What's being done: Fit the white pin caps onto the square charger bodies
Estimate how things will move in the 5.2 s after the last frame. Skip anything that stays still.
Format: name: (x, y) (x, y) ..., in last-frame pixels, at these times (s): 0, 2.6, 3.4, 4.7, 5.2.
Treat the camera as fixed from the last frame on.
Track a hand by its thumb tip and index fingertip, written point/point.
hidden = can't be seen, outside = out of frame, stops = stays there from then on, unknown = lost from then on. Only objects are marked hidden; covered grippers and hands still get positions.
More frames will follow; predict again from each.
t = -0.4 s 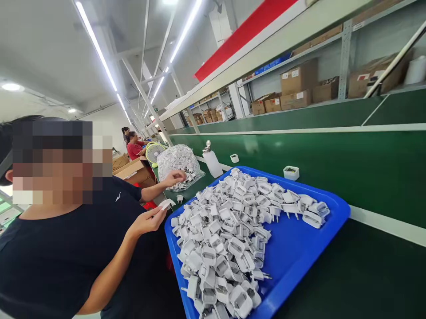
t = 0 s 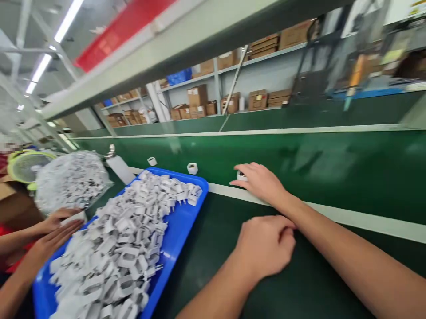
white square charger body: (242, 176) hidden (359, 298) (361, 302) (352, 296)
white square charger body: (192, 168) hidden (344, 255) (322, 285) (315, 282)
white square charger body: (152, 161) (216, 157) (284, 233) (291, 272) (292, 275)
left hand: (293, 230)/(296, 228) (264, 200)/(258, 191) (296, 237)/(296, 229) (329, 307)/(324, 281) (334, 316)/(321, 279)
right hand: (232, 180)/(236, 172) (215, 160)/(215, 154) (333, 254)/(320, 235) outside/(337, 285) (324, 315)/(319, 276)

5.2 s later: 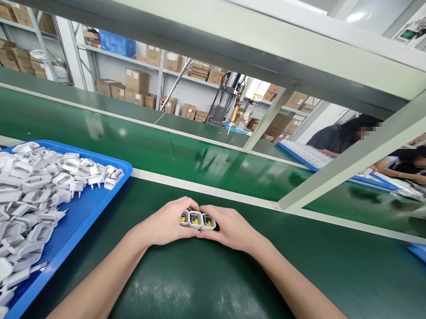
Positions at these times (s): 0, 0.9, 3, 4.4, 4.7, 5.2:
white square charger body: (208, 222) (180, 236) hidden (181, 243) stops
white square charger body: (195, 220) (179, 262) stops
white square charger body: (184, 218) (176, 294) stops
left hand: (199, 232)/(198, 216) outside/(162, 255) (143, 247)/(139, 225) (177, 308)/(159, 236) (185, 282)/(174, 225) (187, 283)/(178, 233)
right hand: (195, 235)/(198, 217) (188, 294)/(172, 223) (17, 262)/(22, 254) (192, 222)/(195, 218) (197, 227)/(197, 227) (190, 228)/(191, 227)

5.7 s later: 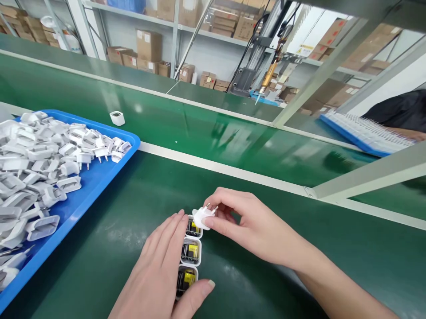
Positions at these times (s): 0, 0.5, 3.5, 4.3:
white square charger body: (192, 229) (193, 228) hidden (331, 240)
white square charger body: (190, 252) (190, 252) hidden (181, 254)
white two-pin cap: (203, 217) (197, 220) hidden (355, 236)
right hand: (202, 219)/(206, 219) (195, 222)/(199, 228) (50, 179)/(78, 177) (183, 246)/(198, 251)

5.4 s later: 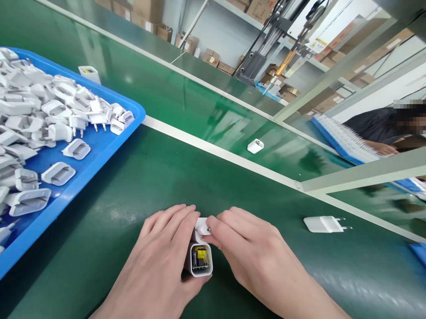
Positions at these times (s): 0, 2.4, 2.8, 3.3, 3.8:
white square charger body: (202, 236) (366, 249) stops
white square charger body: (200, 260) hidden (199, 271) stops
white square charger body: (255, 146) hidden (200, 238) stops
white square charger body: (89, 74) (153, 92) (181, 205) (197, 216) (209, 216)
white two-pin cap: (204, 227) (379, 243) stops
right hand: (214, 230)/(216, 248) (166, 110)/(162, 104) (209, 205)/(197, 217) (199, 218)/(182, 201) (203, 227)/(192, 207)

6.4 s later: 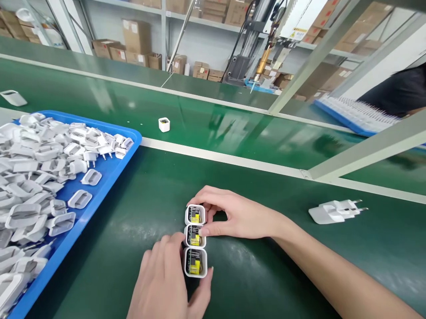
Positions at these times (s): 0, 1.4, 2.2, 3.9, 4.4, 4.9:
white square charger body: (196, 263) (216, 286) (182, 254) (183, 234) (172, 232) (162, 246)
white square charger body: (195, 237) (204, 256) (186, 228) (190, 235) stops
white square charger body: (195, 214) (193, 233) (220, 237) (214, 230) stops
white square charger body: (164, 125) (164, 125) (164, 125) (266, 141) (176, 203) (177, 208)
left hand: (195, 260)/(187, 241) (203, 294)/(184, 213) (177, 263)/(186, 219) (179, 256)/(182, 214) (180, 256)/(177, 214) (175, 259)/(179, 230)
right hand: (199, 237)/(188, 214) (206, 216)/(193, 208) (199, 244)/(206, 223) (252, 136)/(256, 139) (172, 212)/(150, 186) (74, 201)/(65, 198)

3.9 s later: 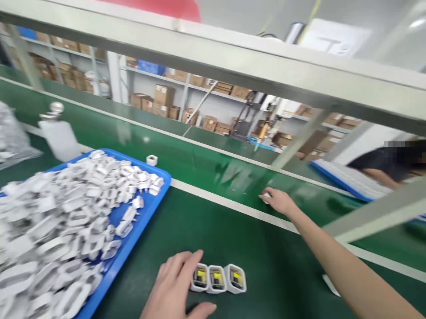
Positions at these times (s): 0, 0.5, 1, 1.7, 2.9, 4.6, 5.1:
white square charger body: (200, 277) (194, 272) (188, 284) (183, 292) (183, 287) hidden hidden
white square charger body: (266, 198) (200, 243) (199, 249) stops
white two-pin cap: hidden hidden (112, 223) (191, 281) (190, 280) hidden hidden
left hand: (195, 303)/(199, 256) (201, 298)/(199, 254) (198, 299)/(202, 270) (183, 299)/(186, 284) (186, 290)/(189, 279) (60, 299)/(79, 286) unknown
right hand: (254, 191)/(257, 194) (196, 251)/(179, 225) (115, 229)/(107, 225) (192, 296)/(183, 270) (191, 280)/(188, 282) unknown

